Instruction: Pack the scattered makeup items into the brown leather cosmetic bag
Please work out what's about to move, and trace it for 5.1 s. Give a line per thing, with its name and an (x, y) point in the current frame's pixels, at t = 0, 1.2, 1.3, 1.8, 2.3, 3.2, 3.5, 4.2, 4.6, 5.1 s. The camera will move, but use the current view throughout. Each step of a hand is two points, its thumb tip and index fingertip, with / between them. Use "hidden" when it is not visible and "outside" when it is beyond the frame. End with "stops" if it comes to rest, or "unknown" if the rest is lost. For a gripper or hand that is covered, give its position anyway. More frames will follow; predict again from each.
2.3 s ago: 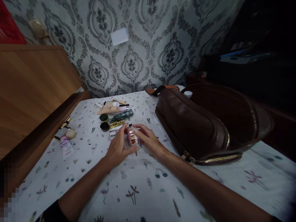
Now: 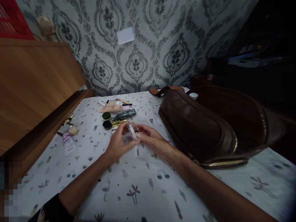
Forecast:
round pink compact: (133, 131) (133, 133) (134, 133) (135, 132) (137, 129) (134, 125) (139, 122) (229, 82) (253, 82) (222, 101)
left hand: (138, 140)/(131, 123) (139, 140)/(131, 123) (140, 142)/(131, 121) (140, 143)/(130, 121) (134, 132)/(131, 121) (130, 125)/(129, 120) (138, 120)/(132, 116) (242, 72)/(214, 79) (233, 124)/(233, 121) (215, 127)/(223, 119)
right hand: (135, 133)/(132, 127) (137, 129)/(132, 130) (137, 129)/(132, 131) (139, 130)/(132, 129) (141, 127)/(142, 126) (145, 123)/(141, 117) (136, 134)/(145, 108) (214, 101)/(231, 62) (255, 78)/(249, 91) (227, 96)/(222, 98)

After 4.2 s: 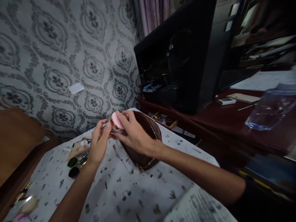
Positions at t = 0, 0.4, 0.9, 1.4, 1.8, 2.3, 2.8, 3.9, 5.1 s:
round pink compact: (117, 122) (134, 114) (134, 122) hidden hidden hidden hidden hidden hidden
left hand: (110, 123)/(112, 122) (132, 138)/(137, 135) (130, 141)/(134, 135) (130, 142)/(134, 135) stops
right hand: (116, 132)/(113, 114) (132, 113)/(136, 117) (133, 120)/(135, 120) (137, 126)/(134, 124) (138, 125)/(136, 124) (137, 124)/(135, 123) (138, 128)/(135, 126) (139, 129)/(136, 125) (133, 118)/(131, 119)

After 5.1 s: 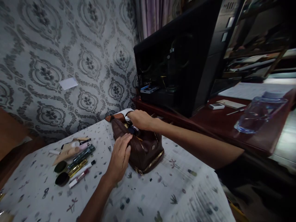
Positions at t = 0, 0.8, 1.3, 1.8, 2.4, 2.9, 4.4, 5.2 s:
left hand: (130, 147)/(133, 136) (128, 148)/(132, 135) (128, 148)/(133, 135) (129, 147)/(134, 135) (126, 151)/(130, 137) (94, 165)/(95, 153) (72, 154)/(70, 150) (82, 148)/(82, 148)
right hand: (132, 119)/(130, 120) (164, 132)/(157, 129) (153, 179)/(144, 180) (122, 203)/(122, 201) (121, 190)/(112, 187) (120, 185)/(114, 190) (99, 170)/(94, 168) (100, 171)/(94, 170)

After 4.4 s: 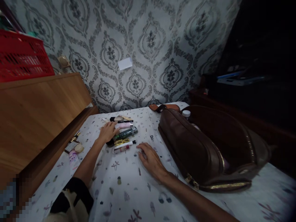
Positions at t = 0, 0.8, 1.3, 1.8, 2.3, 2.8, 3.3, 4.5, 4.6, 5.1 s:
pale pink cosmetic tube: (123, 125) (127, 125) (126, 127) (126, 125) (127, 125) (128, 126) (127, 126) (133, 124) (134, 125) (136, 124)
left hand: (118, 128)/(117, 124) (126, 126)/(126, 126) (129, 126)/(128, 126) (130, 127)/(129, 124) (130, 127)/(130, 125) (132, 126)/(128, 125) (125, 128)/(124, 125) (129, 125)/(132, 121) (132, 127)/(133, 124) (136, 133)/(141, 130)

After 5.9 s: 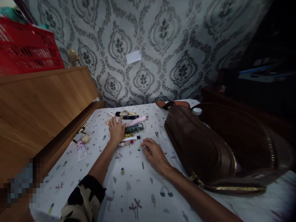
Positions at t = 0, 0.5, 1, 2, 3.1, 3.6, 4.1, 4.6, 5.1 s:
left hand: (124, 123)/(123, 118) (128, 125)/(129, 122) (136, 131)/(137, 125) (138, 131)/(138, 129) (130, 126)/(131, 129) (131, 142)/(131, 123) (126, 143)/(129, 126) (125, 140)/(128, 125) (128, 136)/(128, 123)

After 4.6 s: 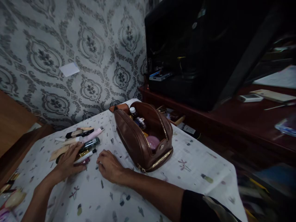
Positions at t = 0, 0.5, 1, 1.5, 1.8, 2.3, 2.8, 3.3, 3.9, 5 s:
round dark green jar: (59, 160) (59, 160) (59, 160) (59, 160) (59, 160) (59, 160) (59, 160) (59, 160) hidden (55, 167)
left hand: (83, 163)/(82, 144) (82, 158)/(80, 143) (85, 159)/(83, 148) (85, 159)/(83, 149) (85, 160)/(82, 149) (84, 160)/(82, 149) (85, 157)/(83, 148) (86, 159)/(83, 148) (68, 157)/(69, 149) (50, 163)/(54, 163)

